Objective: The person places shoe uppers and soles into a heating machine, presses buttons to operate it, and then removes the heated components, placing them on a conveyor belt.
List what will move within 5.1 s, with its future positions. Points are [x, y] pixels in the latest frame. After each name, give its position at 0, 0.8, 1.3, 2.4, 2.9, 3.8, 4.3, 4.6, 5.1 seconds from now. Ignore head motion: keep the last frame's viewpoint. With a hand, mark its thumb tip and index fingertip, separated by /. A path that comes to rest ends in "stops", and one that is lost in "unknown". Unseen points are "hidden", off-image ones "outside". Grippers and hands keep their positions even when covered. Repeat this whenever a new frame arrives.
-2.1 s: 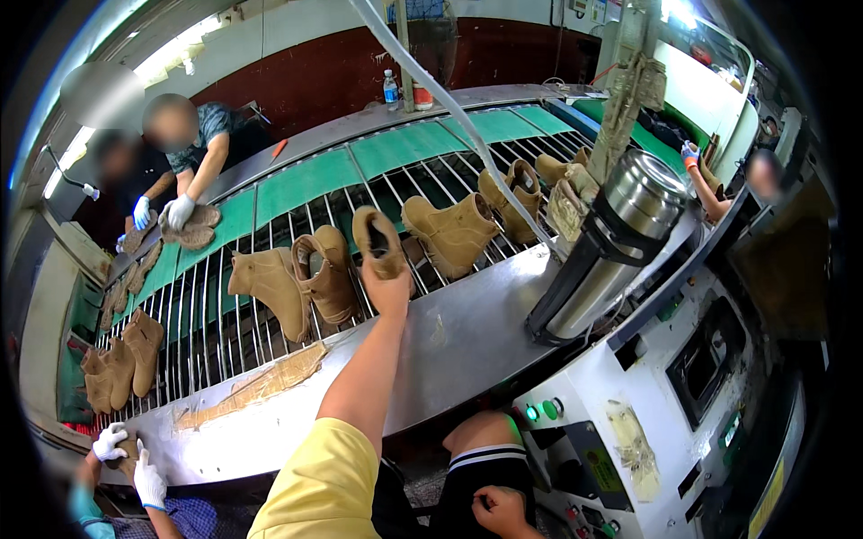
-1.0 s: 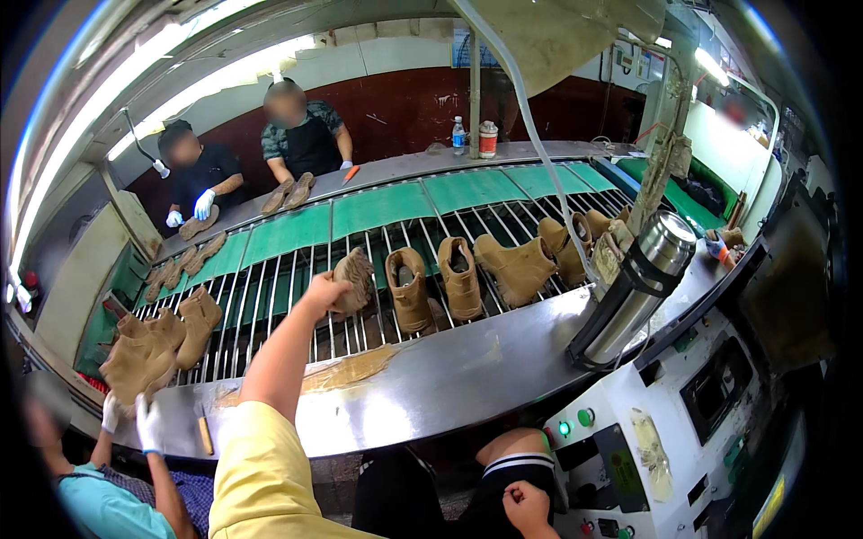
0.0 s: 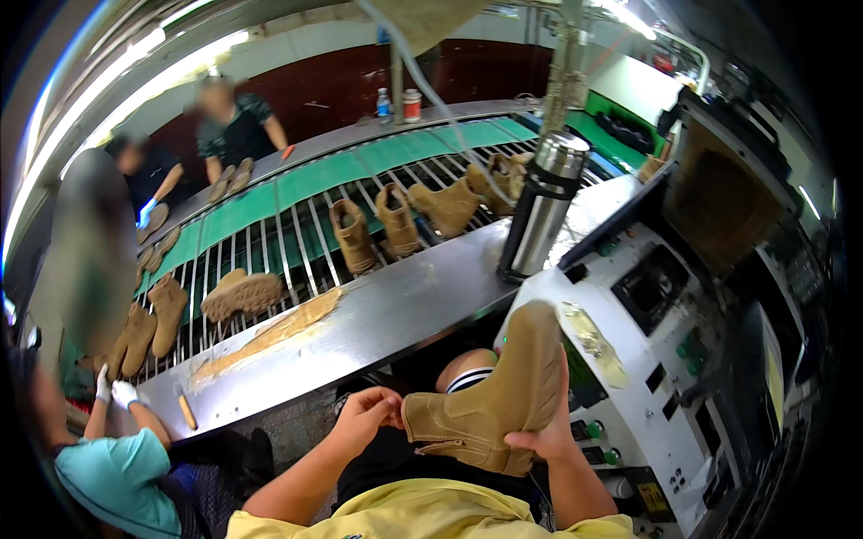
tan suede boot: [496, 400] [542, 409] [610, 388] [659, 283] [662, 280] [662, 280] hidden hidden hidden
tan suede boot: hidden [733, 394] [733, 394] [733, 394] [733, 394] [735, 392] [742, 466] [683, 380] [301, 273]
left hand: [395, 402]/[407, 405] [477, 435]/[484, 418] [530, 396]/[535, 387] [381, 331]/[382, 336] [438, 343]/[439, 339] [446, 357]/[448, 361] [461, 384]/[464, 382] [540, 463]/[566, 377] [294, 290]/[297, 280]
right hand: [508, 438]/[553, 345] [552, 439]/[603, 366] [623, 409]/[662, 357] [658, 263]/[691, 270] [684, 372]/[703, 357] [739, 386]/[765, 378] [711, 482]/[731, 479] [651, 452]/[654, 402] [438, 376]/[440, 363]

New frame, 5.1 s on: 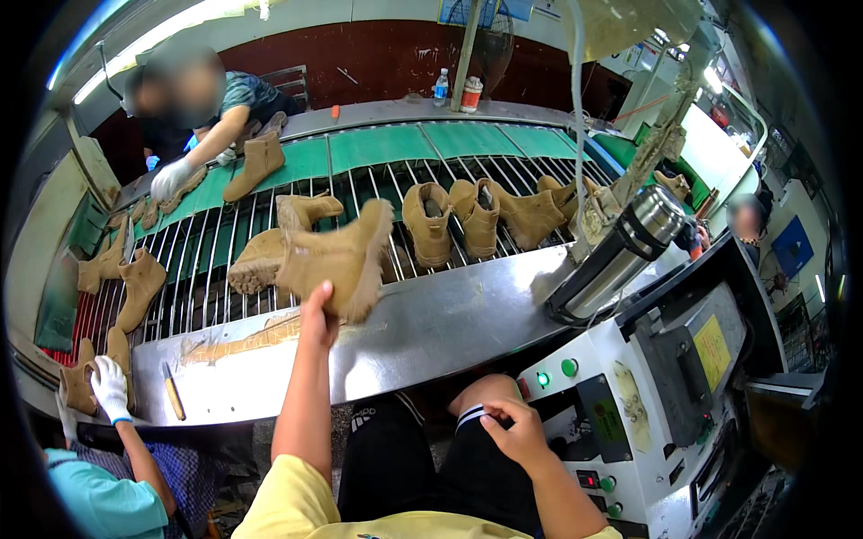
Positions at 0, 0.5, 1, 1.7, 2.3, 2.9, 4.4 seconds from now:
tan suede boot: [337, 263] [413, 228] stops
tan suede boot: [259, 263] [259, 263] [288, 282] [265, 304] [539, 454] [735, 482] [724, 468]
left hand: [328, 286]/[330, 270] [345, 242]/[342, 247] [279, 231]/[268, 234] [253, 287]/[246, 290] [486, 441]/[470, 433] [421, 395]/[408, 398] [547, 458]/[543, 459]
right hand: [483, 419]/[486, 403] [465, 423]/[469, 425] [460, 410]/[468, 420] [461, 412]/[464, 413] [558, 513]/[569, 433] [743, 487]/[758, 478] [569, 532]/[564, 536]

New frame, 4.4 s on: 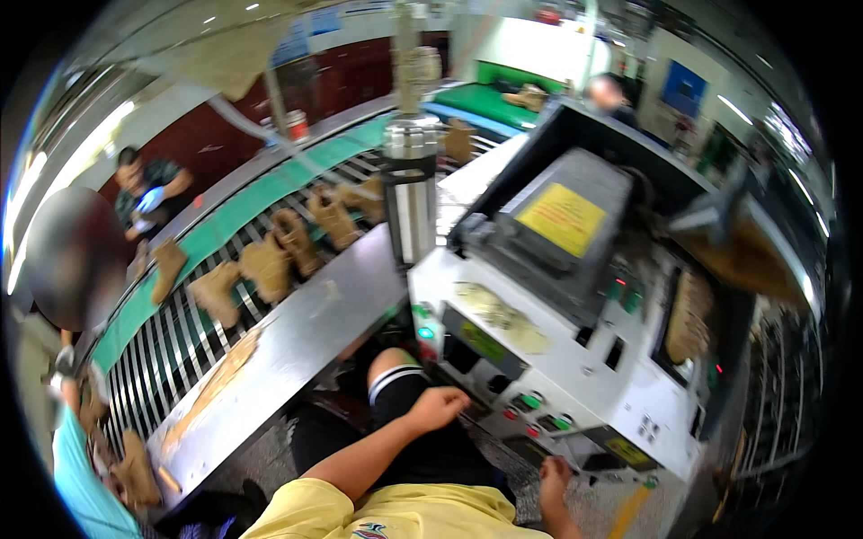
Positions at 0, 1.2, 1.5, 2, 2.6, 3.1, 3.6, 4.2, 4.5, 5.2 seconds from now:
tan suede boot: hidden [561, 221] [561, 221] [561, 221] [561, 221] [575, 232] [568, 214] [238, 306] [218, 291] [242, 287]
tan suede boot: [216, 292] [227, 348] [228, 343] [233, 344] [267, 334] [252, 324] [165, 340] [165, 340] [232, 335] [249, 362]
left hand: [462, 400]/[463, 403] [196, 379]/[188, 353] [213, 326]/[201, 331] [230, 315]/[230, 328] [277, 342]/[250, 319] [284, 343]/[258, 321] [330, 358]/[330, 349] [214, 346]/[225, 325] [209, 300]/[208, 297] [239, 388]/[240, 377]
right hand: [549, 459]/[547, 465] [396, 375]/[404, 378] [398, 376]/[407, 378] [392, 377]/[401, 379] [481, 336]/[490, 327] [562, 226]/[597, 220] [586, 220]/[603, 204] [273, 331]/[280, 300] [279, 366]/[301, 333] [311, 364]/[308, 349]

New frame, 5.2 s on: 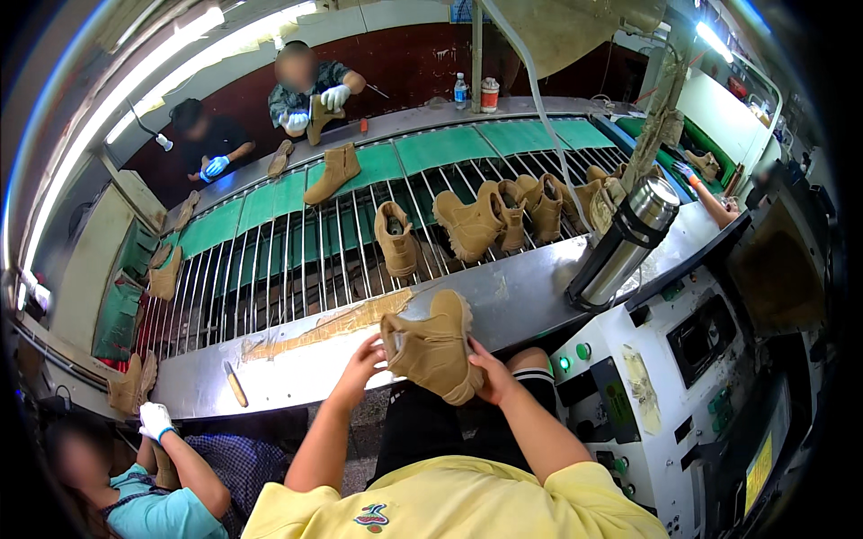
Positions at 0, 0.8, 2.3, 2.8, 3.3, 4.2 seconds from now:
tan suede boot: hidden [743, 459] [743, 459] [761, 441] [746, 452] [586, 412]
tan suede boot: [434, 348] [632, 419] [711, 330] [708, 329] hidden hidden
left hand: [378, 346]/[378, 332] [559, 385]/[562, 376] [402, 333]/[400, 344] [559, 342]/[560, 342] [403, 370]/[411, 368] [515, 421]/[541, 389]
right hand: [469, 357]/[462, 335] [626, 432]/[610, 388] [708, 331]/[725, 335] [731, 452]/[752, 454] [738, 439]/[765, 442] [600, 440]/[638, 391]

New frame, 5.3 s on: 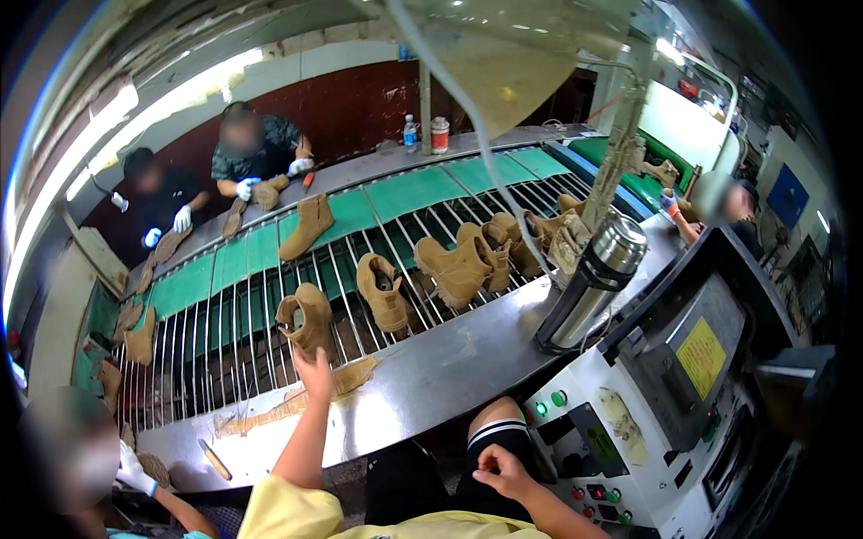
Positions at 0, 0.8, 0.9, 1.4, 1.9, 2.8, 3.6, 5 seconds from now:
tan suede boot: [306, 323] [329, 313] stops
tan suede boot: hidden [241, 267] [241, 267] [241, 267] [241, 267] [241, 267] [258, 262] [361, 525]
left hand: [323, 353]/[309, 349] [462, 478]/[479, 484] [468, 484]/[474, 496] [477, 509]/[453, 515] [472, 512]/[453, 516] [312, 378]/[316, 385] [260, 281]/[260, 290] [258, 518]/[267, 496]
right hand: [472, 475]/[482, 468] outside/[453, 525] outside/[459, 535] outside outside [389, 372]/[394, 371] [376, 377]/[385, 379] outside/[392, 453]

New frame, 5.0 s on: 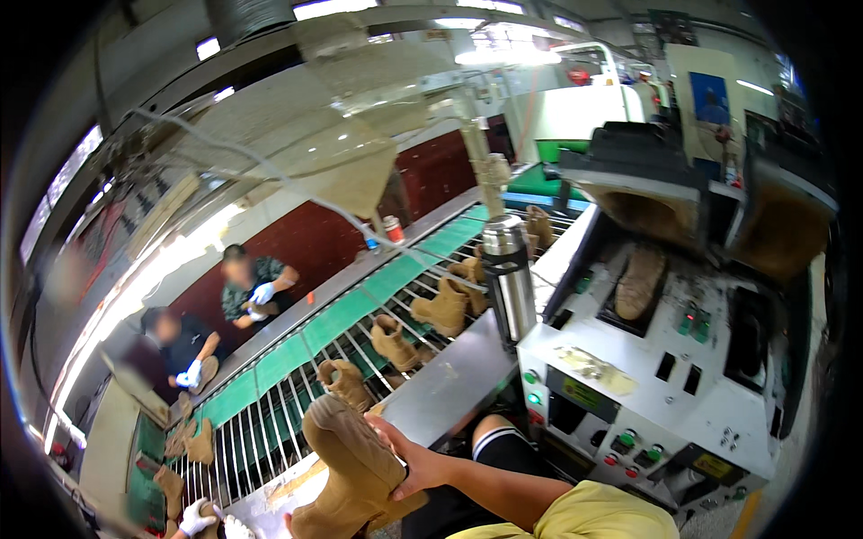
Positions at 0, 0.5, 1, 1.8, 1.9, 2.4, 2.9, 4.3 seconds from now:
tan suede boot: [639, 280] [639, 280] [639, 280] [639, 280] [639, 280] [639, 280] [639, 280] [601, 299]
tan suede boot: [351, 472] [656, 417] [779, 324] [759, 328] [756, 325] [757, 325] [757, 325] hidden
left hand: [292, 522]/[300, 505] [431, 446]/[462, 462] [389, 433]/[395, 445] [384, 447]/[389, 458] [386, 450]/[391, 459] [595, 488]/[591, 486] [605, 463]/[605, 465] [512, 447]/[519, 417]
right hand: [390, 498]/[367, 419] [643, 447]/[679, 374] [779, 302]/[803, 284] [753, 312]/[773, 294] [750, 315]/[773, 301] [771, 461]/[765, 467] [674, 499]/[667, 502] [631, 307]/[617, 288]

